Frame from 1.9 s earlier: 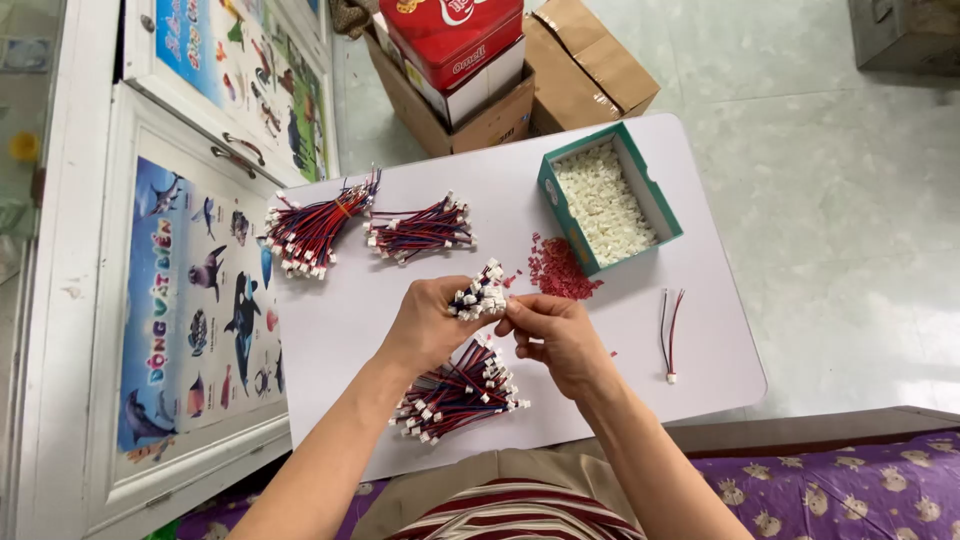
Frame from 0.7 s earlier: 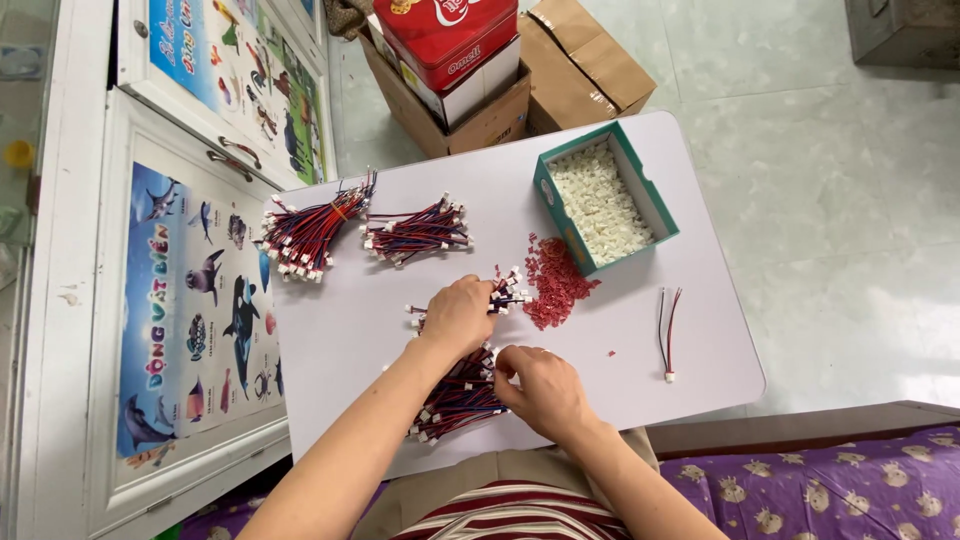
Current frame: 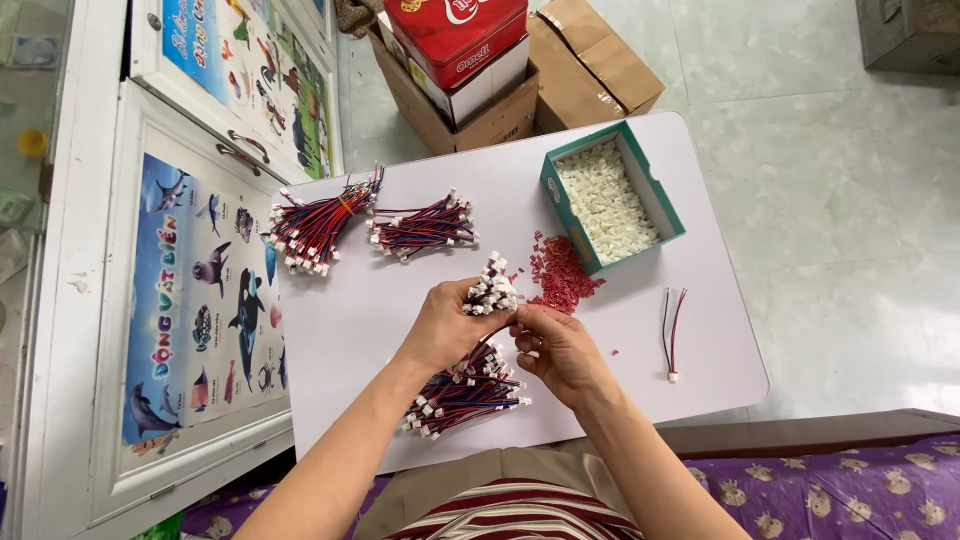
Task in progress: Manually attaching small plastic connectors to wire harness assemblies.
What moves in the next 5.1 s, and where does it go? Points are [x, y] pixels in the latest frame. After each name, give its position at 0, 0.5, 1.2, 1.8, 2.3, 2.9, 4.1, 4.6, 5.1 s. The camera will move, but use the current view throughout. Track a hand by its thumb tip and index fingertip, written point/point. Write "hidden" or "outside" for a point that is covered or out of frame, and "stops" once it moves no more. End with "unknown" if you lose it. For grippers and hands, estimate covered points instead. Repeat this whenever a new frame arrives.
thick bunch of red and blue wires with white connectors: [485, 295] [482, 301] [477, 304] [481, 308] stops
red and blue wire with white connectors: hidden hidden hidden [488, 383] [491, 349] [489, 352] [487, 350] [498, 345] [498, 343]
left hand: [512, 312]/[507, 306] [508, 322]/[500, 312] [502, 323]/[497, 326] [497, 329]/[478, 315] [490, 334]/[479, 321] [490, 329]/[481, 317] [497, 327]/[489, 314] [516, 327]/[509, 312] [503, 327]/[504, 312]
right hand: [524, 309]/[520, 318] [526, 313]/[528, 299] [521, 315]/[516, 329] [519, 389]/[525, 380] [522, 331]/[517, 338] [519, 331]/[515, 340] [521, 328]/[513, 335] [527, 323]/[523, 328] [526, 320]/[521, 305]

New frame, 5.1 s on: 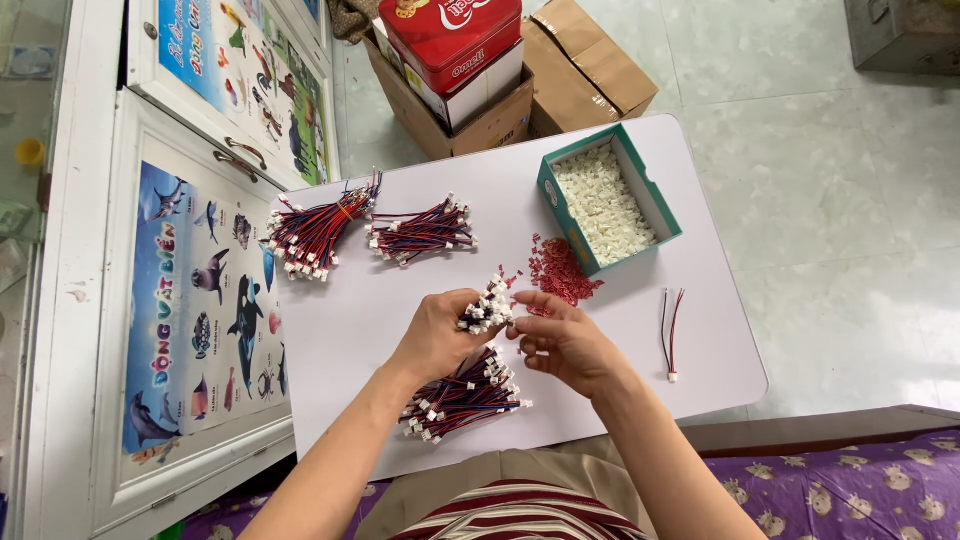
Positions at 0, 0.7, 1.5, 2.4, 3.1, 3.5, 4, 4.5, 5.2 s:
red and blue wire with white connectors: hidden hidden hidden hidden [457, 389] [475, 362] [493, 348] [492, 344] [500, 336]
left hand: [498, 326]/[500, 311] [506, 323]/[502, 319] [490, 317]/[481, 321] [508, 340]/[499, 326] [499, 330]/[498, 322] [502, 334]/[489, 322] [515, 332]/[503, 323] stops
right hand: [521, 319]/[516, 304] [521, 317]/[518, 322] [500, 312]/[495, 323] [474, 397]/[468, 385] [485, 383]/[478, 381] [516, 348]/[506, 354] [528, 326]/[523, 334] [523, 319]/[515, 328] [525, 323]/[526, 309]

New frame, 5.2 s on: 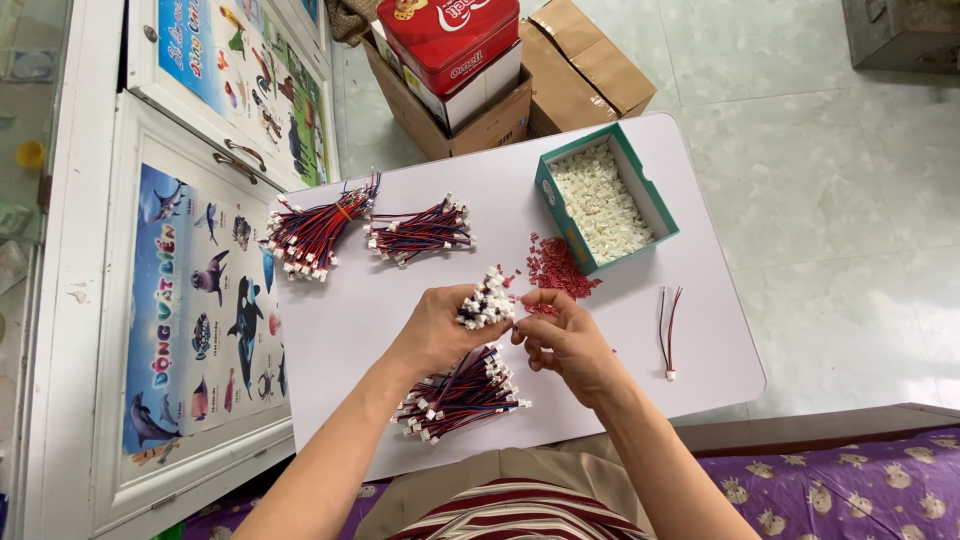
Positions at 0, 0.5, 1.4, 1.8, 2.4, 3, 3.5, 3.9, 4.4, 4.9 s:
thick bunch of red and blue wires with white connectors: [482, 305] [486, 311] [449, 286] [411, 216] [430, 233] [422, 247] stops
small bunch of red and blue wires with white connectors: hidden hidden hidden hidden hidden hidden [482, 360] [501, 333] [498, 324] [493, 333]
left hand: [508, 325]/[503, 318] [504, 329]/[489, 319] [473, 303]/[465, 307] [414, 231]/[401, 218] [442, 237]/[441, 184] [494, 289]/[499, 280] [496, 298]/[489, 296] [504, 310]/[501, 309] [497, 314]/[503, 306] [499, 322]/[504, 313]
right hand: [523, 320]/[525, 306] [522, 316]/[516, 333] [499, 365]/[506, 356] [495, 373]/[497, 368] [486, 333]/[476, 323] [499, 370]/[494, 359] [513, 352]/[506, 346] [517, 318]/[509, 323] [517, 313]/[516, 301] [514, 316]/[507, 335]

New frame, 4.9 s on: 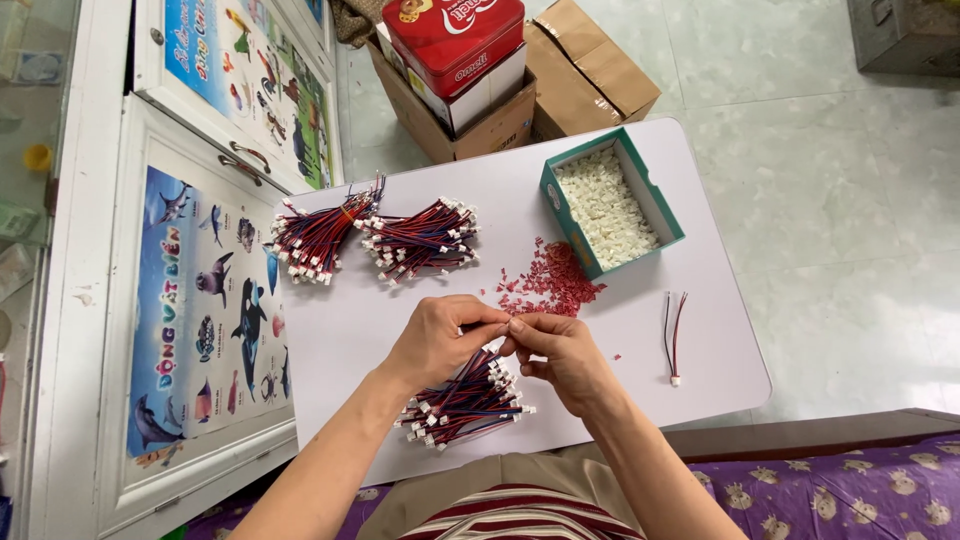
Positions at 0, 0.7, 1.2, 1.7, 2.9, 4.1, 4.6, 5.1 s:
small bunch of red and blue wires with white connectors: [495, 339] [493, 348] [464, 292] [460, 289] [467, 317] [456, 298] [484, 300] [478, 304]
red and blue wire with white connectors: hidden hidden [466, 369] [464, 364] [493, 341] hidden hidden hidden
left hand: [501, 328]/[507, 320] [498, 341]/[494, 335] [485, 297]/[482, 289] [478, 295]/[474, 298] [489, 324]/[490, 317] [468, 300]/[463, 306] [498, 301]/[491, 293] [491, 309]/[485, 298]
right hand: [516, 322]/[509, 341] [501, 337]/[495, 348] [496, 352]/[485, 344] [501, 353]/[501, 348] [510, 322]/[501, 333] [498, 358]/[491, 346] [504, 353]/[503, 343] [502, 350]/[502, 345]

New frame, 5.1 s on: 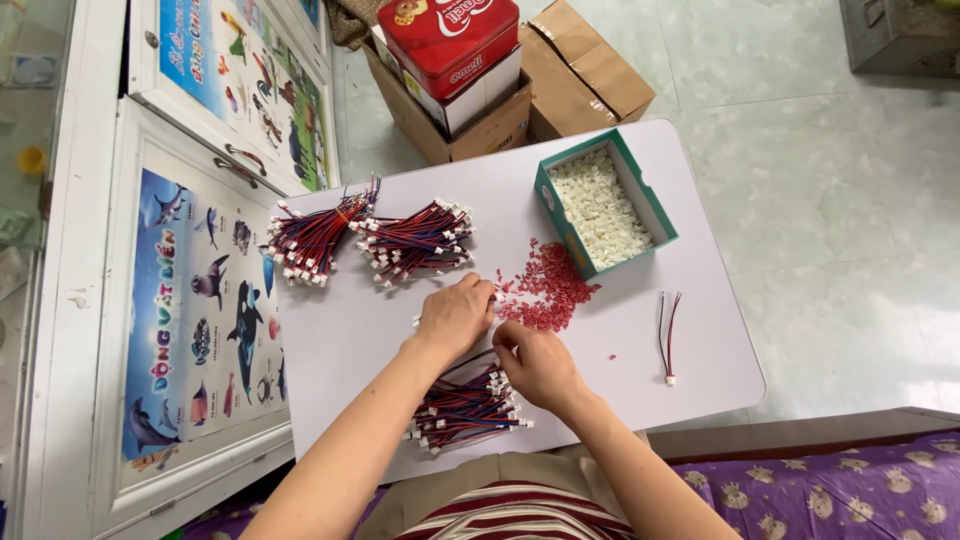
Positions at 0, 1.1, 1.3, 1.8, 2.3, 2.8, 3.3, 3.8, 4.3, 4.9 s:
small bunch of red and blue wires with white connectors: [477, 305] [483, 320] [481, 321] [478, 326] [463, 320] [470, 325] [462, 288] [466, 293] [476, 316] [478, 330]
red and blue wire with white connectors: [468, 361] [492, 344] [494, 342] [500, 335] [496, 345] [492, 353] hidden hidden hidden hidden
red and blue wire with white connectors: hidden hidden hidden hidden hidden hidden [481, 378] [486, 367] [487, 356] [495, 345]
left hand: [489, 309]/[484, 299] [506, 329]/[503, 313] [508, 327]/[511, 316] [495, 331]/[497, 322] [490, 336]/[498, 331] [486, 342]/[477, 353] [478, 296]/[468, 283] [476, 298]/[466, 294] [495, 328]/[498, 336] [502, 334]/[508, 325]
right hand: [501, 350]/[501, 345] [521, 319]/[516, 325] [520, 322]/[513, 327] [516, 329]/[512, 335] [507, 330]/[505, 340] [499, 335]/[497, 345] [503, 362]/[499, 358] [515, 348]/[509, 340] [507, 329]/[500, 332] [524, 324]/[525, 318]

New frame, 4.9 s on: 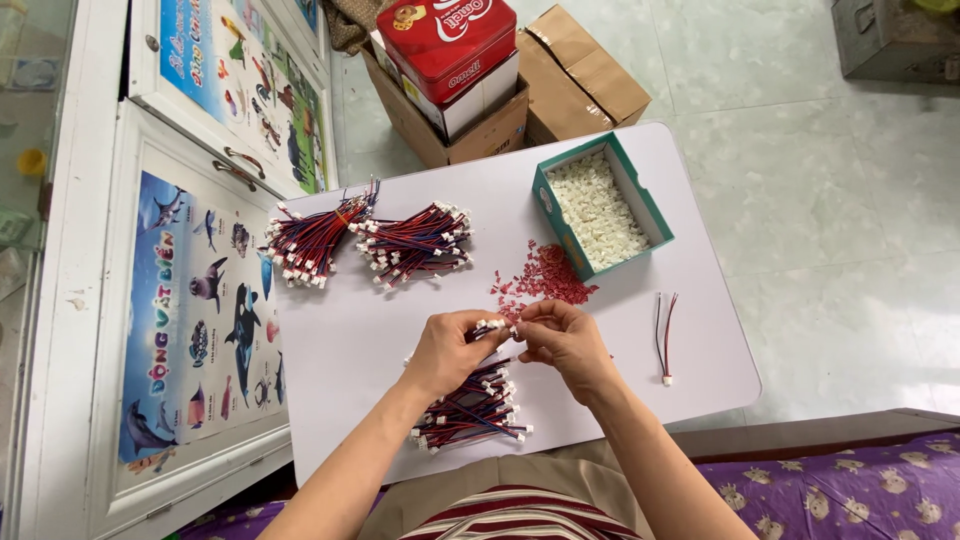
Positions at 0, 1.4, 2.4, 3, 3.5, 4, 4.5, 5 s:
small bunch of red and blue wires with white connectors: [478, 330] [452, 295] [487, 299] [486, 302] [487, 303] [497, 307] [487, 307] [489, 317]
red and blue wire with white connectors: hidden [481, 352] [502, 340] [504, 343] [498, 342] [503, 331] stops
left hand: [502, 333]/[509, 324] [466, 289]/[476, 303] [500, 308]/[489, 302] [496, 308]/[486, 304] [491, 318]/[483, 306] [514, 322]/[504, 310] [507, 319]/[502, 308] [504, 322]/[505, 311]
right hand: [524, 324]/[525, 318] [509, 339]/[505, 322] [537, 329]/[529, 329] [536, 316]/[529, 324] [523, 317]/[516, 325] [526, 313]/[524, 320] [524, 311]/[521, 297] [521, 311]/[516, 325]

